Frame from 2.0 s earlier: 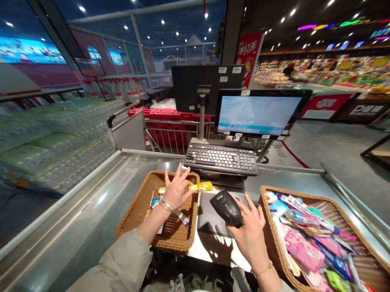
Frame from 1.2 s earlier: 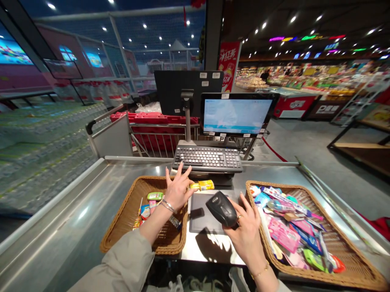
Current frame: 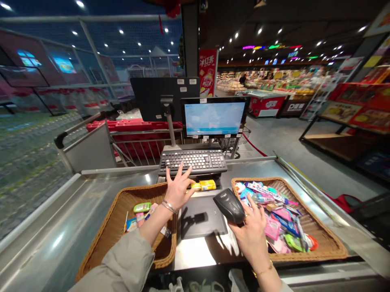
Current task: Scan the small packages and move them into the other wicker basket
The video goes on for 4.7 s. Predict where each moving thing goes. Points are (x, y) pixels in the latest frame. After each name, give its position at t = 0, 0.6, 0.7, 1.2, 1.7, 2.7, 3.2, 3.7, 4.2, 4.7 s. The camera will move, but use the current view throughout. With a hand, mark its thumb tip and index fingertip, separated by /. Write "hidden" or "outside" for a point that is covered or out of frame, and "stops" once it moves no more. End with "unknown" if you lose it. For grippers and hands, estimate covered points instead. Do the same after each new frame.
black handheld barcode scanner: (230, 206) (254, 206) (259, 207) (290, 214) (321, 227) (264, 200) (216, 195) (187, 200) (177, 204) (177, 203)
yellow rectangular candy pack: (205, 186) (226, 184) (230, 184) (252, 189) (273, 201) (320, 231) hidden hidden hidden hidden
left hand: (196, 187)/(194, 186) (215, 185)/(213, 183) (219, 185)/(216, 183) (237, 188)/(236, 186) (258, 199)/(255, 196) (225, 194)/(224, 184) (187, 202)/(186, 190) (156, 214)/(153, 202) (137, 220)/(134, 208) (135, 220)/(133, 209)
right hand: (230, 217)/(231, 206) (250, 215)/(255, 207) (255, 216)/(260, 209) (281, 220)/(287, 218) (309, 231)/(314, 230) (259, 208)/(262, 208) (212, 205)/(216, 201) (185, 210)/(188, 207) (175, 213)/(179, 209) (174, 212)/(178, 208)

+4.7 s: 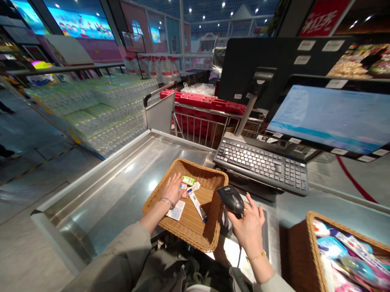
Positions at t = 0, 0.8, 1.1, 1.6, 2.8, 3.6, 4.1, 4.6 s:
black handheld barcode scanner: (232, 200) (234, 198) (235, 198) (238, 198) (243, 203) (258, 215) (272, 225) (285, 234)
flat green candy box: (188, 180) (188, 180) (188, 180) (194, 185) (200, 188) (218, 187) (237, 191) (249, 193)
left hand: (184, 188)/(184, 178) (186, 183)/(183, 181) (187, 183)/(183, 180) (194, 184)/(187, 182) (196, 190)/(193, 188) (209, 189)/(207, 188) (227, 191)/(223, 190) (238, 192)/(235, 192)
right hand: (228, 208)/(230, 205) (230, 206)/(233, 205) (231, 206)/(234, 205) (233, 205)/(236, 204) (239, 212)/(242, 208) (257, 227)/(259, 220) (269, 237)/(273, 227) (285, 248)/(284, 239)

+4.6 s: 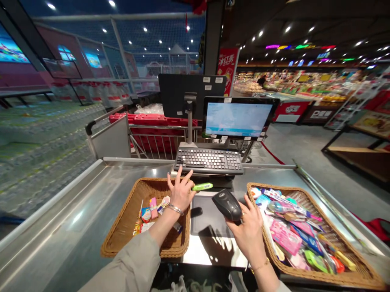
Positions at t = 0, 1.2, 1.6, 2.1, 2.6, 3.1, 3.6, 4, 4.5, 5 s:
black handheld barcode scanner: (228, 205) (235, 206) (247, 206) (265, 208) (285, 217) (319, 234) (358, 257) (312, 226) (253, 201) (209, 197)
flat green candy box: (202, 187) (212, 185) (223, 185) (238, 186) (257, 192) (281, 204) (297, 218) (313, 232) (336, 253) hidden
left hand: (195, 189)/(193, 190) (202, 187)/(201, 188) (212, 186)/(210, 186) (225, 185)/(224, 185) (244, 191)/(241, 189) (262, 200)/(263, 197) (299, 222)/(303, 206) (269, 206)/(270, 192) (222, 199)/(220, 184) (178, 206)/(175, 191)
right hand: (229, 215)/(229, 210) (236, 218)/(236, 209) (246, 217)/(248, 209) (261, 218)/(264, 215) (278, 223)/(283, 221) (308, 239)/(315, 239) (345, 259)/(349, 261) (304, 231)/(307, 232) (249, 210)/(251, 209) (206, 205)/(210, 204)

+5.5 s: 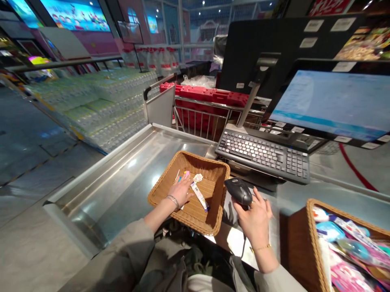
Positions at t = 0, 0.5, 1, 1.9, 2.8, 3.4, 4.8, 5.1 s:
black handheld barcode scanner: (239, 192) (237, 193) (239, 194) (248, 198) (255, 201) (258, 203) (276, 208) (277, 210)
yellow-orange wrapped lollipop: (178, 190) (178, 190) (178, 190) hidden (203, 176) (213, 175) (250, 175) (253, 176)
left hand: (193, 194)/(194, 180) (176, 199)/(181, 189) (174, 192)/(178, 184) unknown
right hand: (234, 200)/(237, 200) (233, 200)/(236, 201) (235, 202)/(239, 202) (244, 205)/(247, 206) (252, 210)/(253, 210) (254, 214)/(256, 211) (273, 219)/(276, 217) (275, 222)/(279, 218)

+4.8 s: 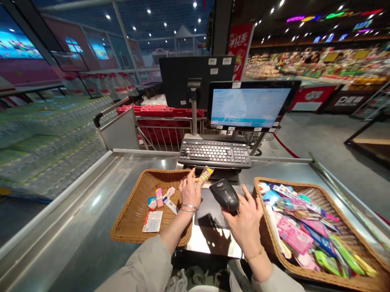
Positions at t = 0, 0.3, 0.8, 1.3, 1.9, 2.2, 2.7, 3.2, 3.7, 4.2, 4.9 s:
black handheld barcode scanner: (225, 195) (226, 197) (228, 198) (244, 200) (279, 208) (303, 218) (358, 245) (389, 264) (347, 232) (269, 197) (230, 190)
yellow-orange wrapped lollipop: (205, 175) (207, 175) (208, 175) (214, 176) (235, 179) (251, 187) (271, 206) (281, 229) stops
left hand: (201, 181)/(195, 170) (202, 181)/(196, 169) (203, 180)/(198, 168) (211, 180)/(209, 167) (231, 182)/(235, 170) (246, 187)/(253, 180) (268, 202)/(273, 201) (283, 213)/(296, 215) (261, 206)/(269, 190) (216, 196)/(218, 180) (163, 202)/(164, 191)
right hand: (224, 206)/(227, 203) (226, 207)/(228, 203) (229, 209)/(231, 205) (241, 211)/(245, 206) (271, 217)/(277, 217) (292, 225)/(298, 225) (338, 247)/(346, 252) (363, 260)/(385, 267) (328, 234)/(341, 237) (260, 204)/(266, 204) (225, 198)/(230, 197)

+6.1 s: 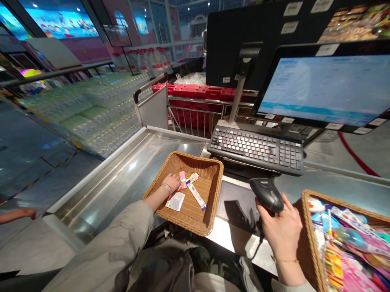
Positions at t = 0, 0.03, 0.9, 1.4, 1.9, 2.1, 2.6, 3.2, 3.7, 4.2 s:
black handheld barcode scanner: (267, 195) (267, 195) (267, 197) (273, 202) (278, 207) (275, 210) (269, 217) (276, 223) (284, 228) (294, 229)
egg-shaped candy with blue label: hidden hidden (184, 184) (197, 181) (213, 182) (216, 181) (231, 184) (248, 187) (254, 190) (257, 188)
left hand: (179, 183)/(180, 185) (179, 183)/(180, 185) (187, 186)/(186, 180) (197, 187)/(196, 176) (213, 189)/(216, 175) (216, 189)/(217, 174) (227, 190)/(233, 177) (243, 194)/(251, 181) (249, 196)/(259, 183) (251, 194)/(262, 181)
right hand: (260, 202)/(265, 203) (260, 202)/(265, 203) (261, 205)/(265, 206) (266, 211)/(270, 210) (270, 218)/(276, 213) (271, 222)/(276, 217) (275, 233)/(274, 225) (285, 241)/(284, 232) (290, 244)/(292, 240) (299, 246)/(300, 238)

